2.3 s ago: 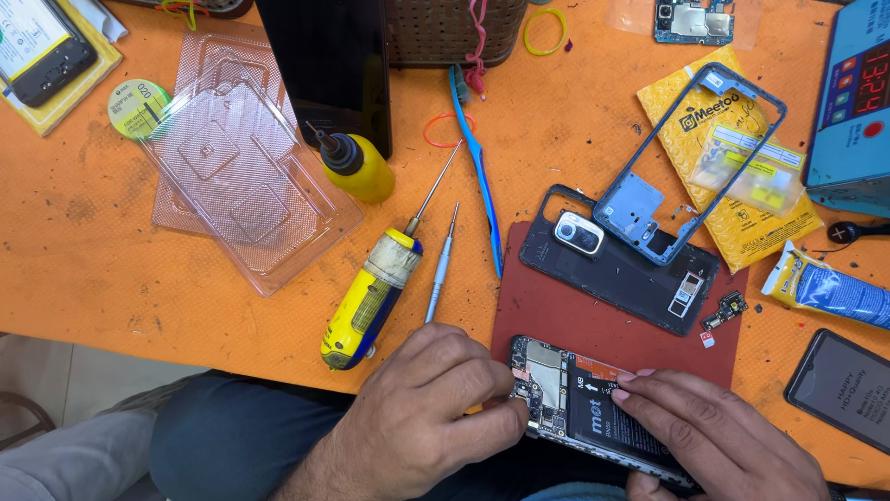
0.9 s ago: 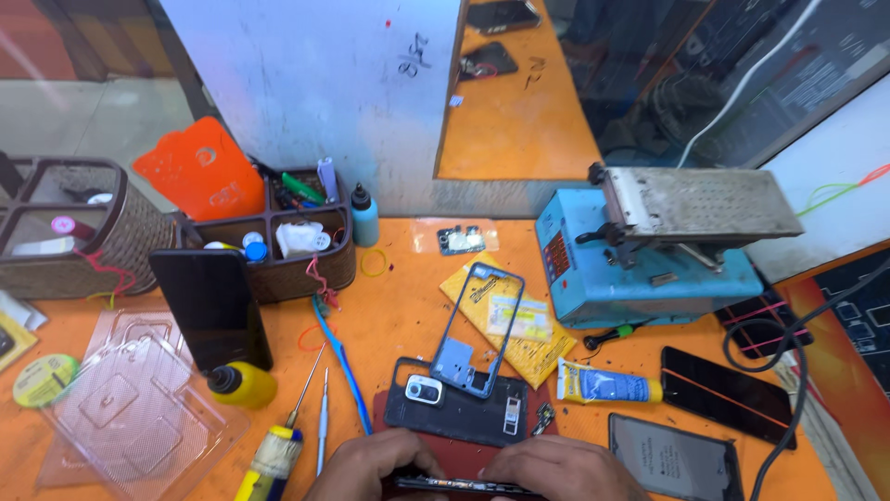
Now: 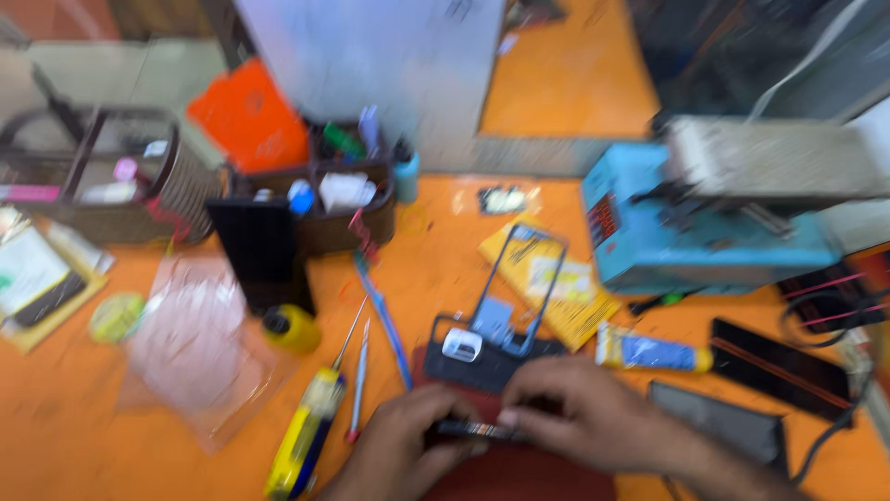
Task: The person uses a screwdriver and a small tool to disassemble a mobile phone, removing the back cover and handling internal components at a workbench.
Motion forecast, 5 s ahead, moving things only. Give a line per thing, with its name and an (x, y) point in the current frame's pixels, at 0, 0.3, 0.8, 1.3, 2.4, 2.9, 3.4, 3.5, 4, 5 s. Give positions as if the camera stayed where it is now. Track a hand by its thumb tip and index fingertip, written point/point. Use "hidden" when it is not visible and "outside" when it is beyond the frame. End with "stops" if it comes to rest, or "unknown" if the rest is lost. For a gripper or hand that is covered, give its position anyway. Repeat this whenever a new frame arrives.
opened phone with exposed battery: (480, 433) (542, 384) (561, 369) stops
left hand: (473, 453)/(466, 430) (513, 395)/(500, 372) (518, 374)/(506, 351) (516, 373)/(504, 350) stops
right hand: (503, 422)/(511, 415) (555, 372)/(543, 365) (553, 356)/(552, 352) (558, 353)/(544, 351) (549, 354)/(547, 349) stops

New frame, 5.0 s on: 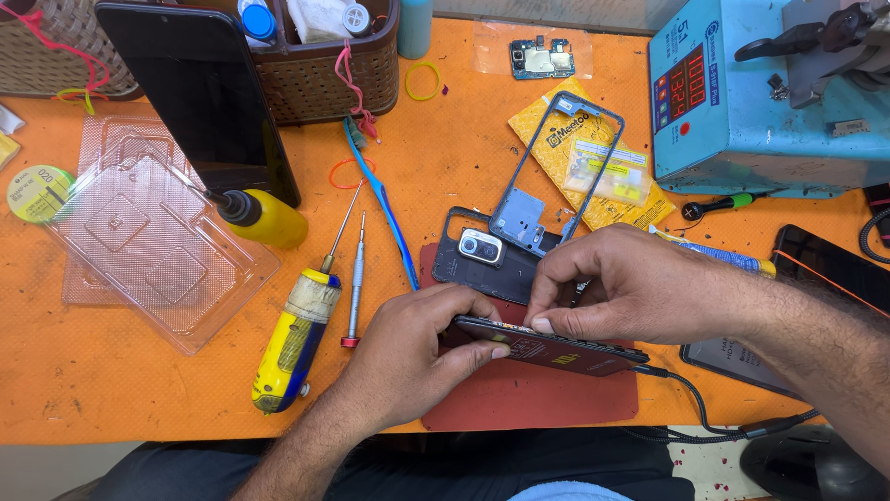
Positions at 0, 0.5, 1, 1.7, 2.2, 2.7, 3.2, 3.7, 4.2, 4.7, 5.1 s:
opened phone with exposed battery: (551, 347) (527, 346) (509, 373) stops
silver camera lens cover: (480, 245) (480, 245) (480, 245) (480, 245) (480, 245) (480, 245) (484, 242) (488, 247) (506, 264) (475, 300) (473, 306)
grey phone screen with printed text: (731, 360) (731, 360) (731, 360) (731, 360) (731, 360) (731, 360) (732, 321) (762, 316) (805, 308) stops
left hand: (500, 356)/(488, 325) (500, 361)/(488, 334) (453, 399)/(467, 359) (422, 436)/(448, 379) (466, 296)/(469, 247) (470, 269)/(475, 226) (474, 267)/(475, 224) (483, 272)/(480, 240) (480, 265)/(492, 269) (467, 325)/(457, 292) (452, 286)/(463, 245)
right hand: (534, 332)/(534, 325) (561, 372)/(553, 340) (551, 401)/(542, 377) (525, 424)/(513, 402) (561, 311)/(560, 265) (717, 330)/(725, 264) (732, 369)/(721, 290) (625, 270)/(632, 228) (543, 271)/(530, 227) (595, 240)/(585, 207) (583, 236)/(568, 210)

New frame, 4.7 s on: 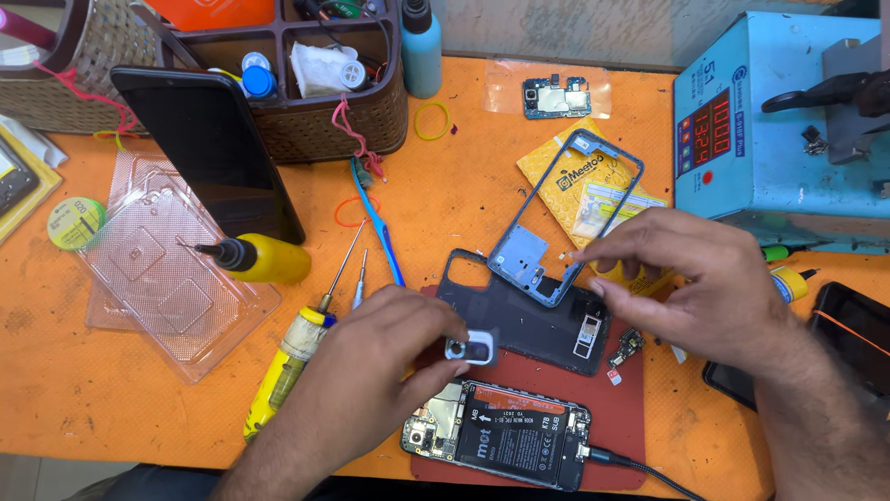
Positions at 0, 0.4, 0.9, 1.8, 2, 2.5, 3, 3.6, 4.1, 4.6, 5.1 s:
black phone back cover: (524, 315) (524, 315) (527, 309) (529, 305) (523, 301) (515, 294) stops
blue phone mid-frame: (566, 217) (564, 217) (581, 202) stops
small charging circuit board: (626, 348) (626, 348) (626, 348) (626, 348) (626, 348) (626, 348) (626, 348) (626, 348) (633, 356) (639, 363) (662, 385)
left hand: (460, 373)/(452, 337) (446, 332)/(458, 292) (463, 307)/(473, 247) (447, 303)/(459, 263) (445, 300)/(459, 252) (445, 295)/(460, 243) stops
right hand: (599, 289)/(588, 255) (589, 280)/(574, 254) (598, 254)/(591, 228) (588, 263)/(575, 237) (611, 261)/(600, 239) (606, 319)/(595, 290) (600, 322)/(596, 294) (671, 401)/(653, 368) (625, 386)/(621, 367) (669, 388)/(654, 351) (628, 337)/(568, 309)

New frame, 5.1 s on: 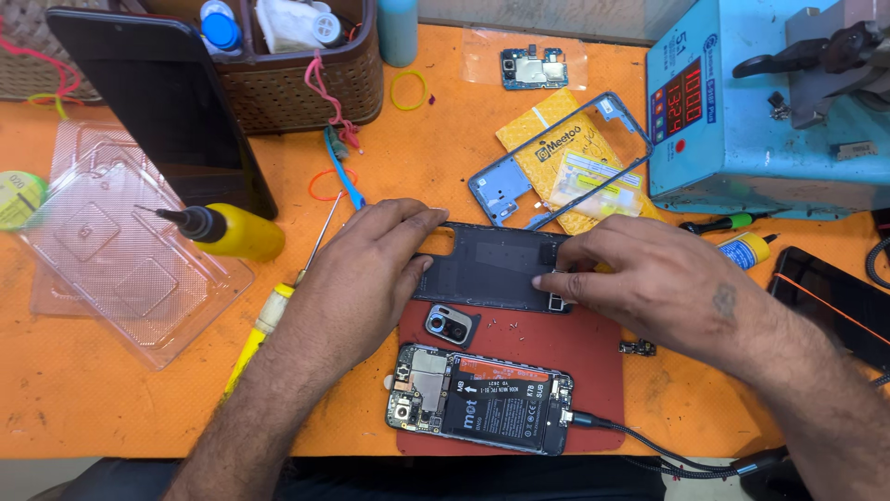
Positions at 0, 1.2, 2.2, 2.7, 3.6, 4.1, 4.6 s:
black phone back cover: (495, 267) (491, 268) (495, 268) (495, 269) (496, 267) (497, 268) (534, 299)
SIM card tray: (558, 298) (561, 289) (603, 333) (599, 320) hidden hidden hidden
left hand: (427, 267)/(440, 215) (425, 268)/(439, 216) (424, 268)/(437, 219) (425, 269)/(439, 217) (425, 270)/(437, 216) (423, 258)/(439, 224) (460, 341)/(488, 299)
right hand: (605, 305)/(547, 279) (573, 305)/(564, 292) (622, 345)/(605, 328) (592, 314)/(560, 288) (550, 334)/(545, 307) (538, 354)/(540, 338) (549, 321)/(523, 267)

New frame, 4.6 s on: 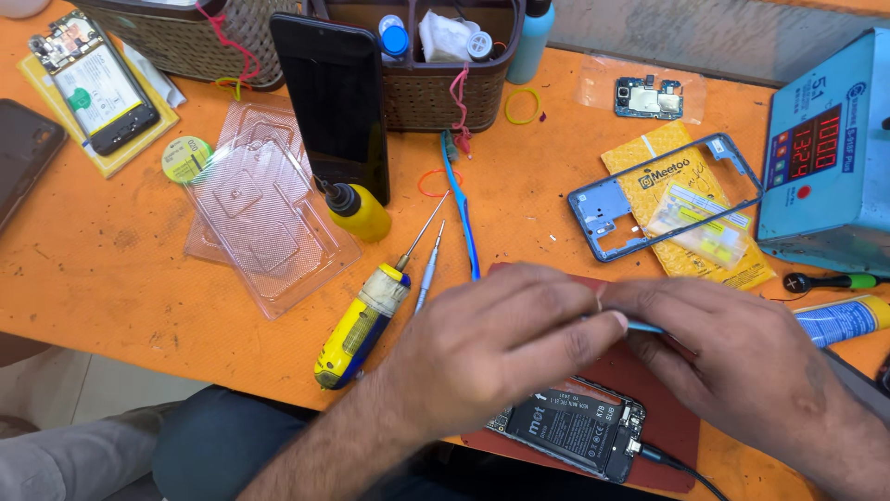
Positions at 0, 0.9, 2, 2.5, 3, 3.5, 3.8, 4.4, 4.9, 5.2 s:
black phone back cover: (633, 324) (706, 237) (713, 240) (714, 241) (707, 247) (697, 255) (698, 256) (678, 272) stops
yellow and blue electric screwdriver: (362, 327) (378, 332) (475, 399) (475, 399) (475, 396) (476, 394) (478, 392) stops
left hand: (563, 353)/(602, 316) (404, 355)/(372, 288) (498, 428)/(519, 379) (496, 432)/(517, 376) (495, 426)/(518, 370) (492, 417)/(520, 368) (495, 418)/(521, 369) (491, 418)/(517, 364) stops
right hand: (636, 350)/(616, 292) (759, 240)/(663, 213) (705, 267)/(647, 229) (704, 268)/(647, 235) (693, 275)/(644, 241) (684, 283)/(638, 250) (684, 286)/(638, 251) (667, 304)/(617, 282) stops

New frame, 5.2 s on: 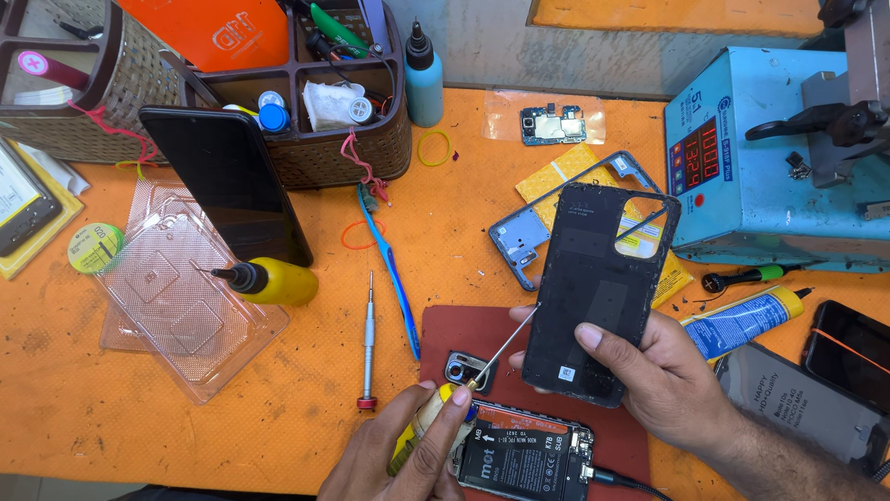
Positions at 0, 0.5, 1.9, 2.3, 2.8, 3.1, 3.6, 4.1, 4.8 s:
black phone back cover: (599, 294) (595, 304) (598, 322) (593, 329) (598, 325) (596, 326) (585, 335) (577, 350) (603, 351)
right hand: (592, 329)/(545, 307) (590, 344)/(553, 310) (585, 352)/(547, 318) (584, 360)/(551, 323) (583, 355)/(546, 321) (583, 355)/(547, 319) (577, 365)/(542, 333) (567, 381)/(524, 354) (584, 378)/(541, 345)

